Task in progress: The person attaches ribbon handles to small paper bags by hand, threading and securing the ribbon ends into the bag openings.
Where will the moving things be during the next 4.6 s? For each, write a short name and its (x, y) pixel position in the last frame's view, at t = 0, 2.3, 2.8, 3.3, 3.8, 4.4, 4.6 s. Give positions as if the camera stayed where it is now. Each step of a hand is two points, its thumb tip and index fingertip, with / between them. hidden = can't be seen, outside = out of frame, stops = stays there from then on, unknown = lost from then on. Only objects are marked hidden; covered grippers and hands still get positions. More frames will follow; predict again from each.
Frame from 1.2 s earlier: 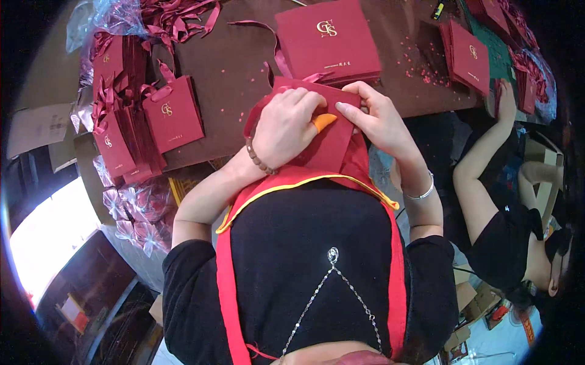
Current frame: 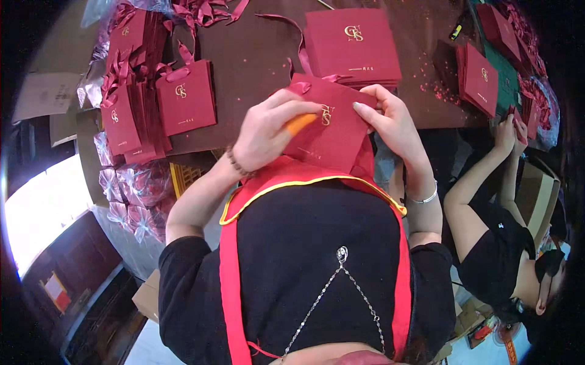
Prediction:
burgundy paper bag with gold logo: (327, 124) (311, 136) (308, 132) (307, 134) (301, 105) (342, 106) (346, 128)
pink satin ribbon: (303, 87) (284, 160) (291, 160) (309, 130) (346, 75) (345, 47) (364, 80)
left hand: (308, 122)/(316, 110) (332, 105)/(326, 110) (336, 94)/(326, 98) (336, 60)/(333, 54) (290, 30)/(304, 29) (307, 72)/(309, 63) (324, 90)/(326, 78)
right hand: (355, 106)/(355, 97) (328, 123)/(345, 103) (335, 117)/(340, 106) (331, 126)/(339, 100) (343, 113)/(366, 81) (394, 92)/(404, 84) (383, 101)/(386, 87)

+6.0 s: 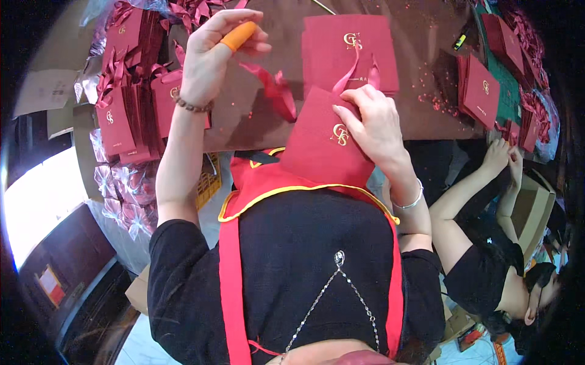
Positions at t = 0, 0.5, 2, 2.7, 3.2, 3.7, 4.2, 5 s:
burgundy paper bag with gold logo: (329, 139) (334, 141) (326, 146) (317, 149) (314, 148) (314, 148) (313, 147) (336, 142)
pink satin ribbon: (355, 68) (354, 76) (356, 72) (354, 76) (352, 79) (354, 80) (344, 75) (361, 81)
pink satin ribbon: (277, 89) (280, 82) (288, 126) (281, 127) (278, 131) (277, 135) (282, 122) (288, 122)
flat burgundy paper bag without handles: (351, 49) (351, 49) (351, 49) (351, 49) (351, 49) (351, 49) (358, 40) (358, 37)
left hand: (249, 29)/(261, 15) (313, 112)/(313, 105) (314, 86)/(317, 80) (322, 87)/(321, 96) (314, 108)/(311, 113) (310, 108)/(315, 113) (323, 57)/(327, 60) (282, 80)/(263, 72)
right hand: (340, 106)/(346, 93) (343, 114)/(336, 105) (334, 115)/(337, 99) (313, 121)/(329, 106) (314, 123)/(328, 113) (313, 125)/(330, 107) (319, 124)/(330, 108) (382, 148)/(383, 132)

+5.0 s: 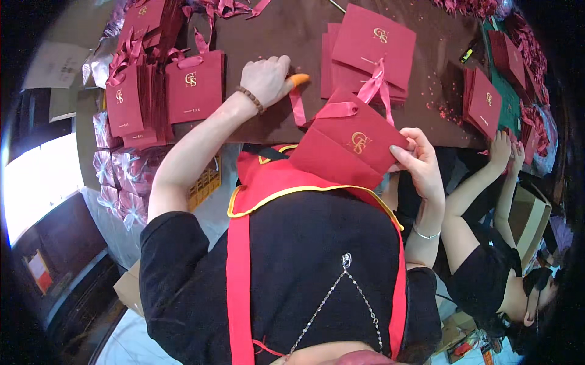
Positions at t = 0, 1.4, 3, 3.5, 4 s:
burgundy paper bag with gold logo: (349, 141) (346, 139) (335, 124) (357, 111) (355, 113)
pink satin ribbon: (377, 84) (374, 80) (364, 76) (387, 62) (391, 67)
left hand: (299, 77)/(280, 69) (280, 60)/(288, 56) outside (361, 70)/(356, 59) (355, 76)/(356, 65)
right hand: (393, 148)/(394, 134) (385, 145)/(391, 128) (383, 133)/(381, 112) (389, 116)/(390, 97) (382, 120)/(385, 101)

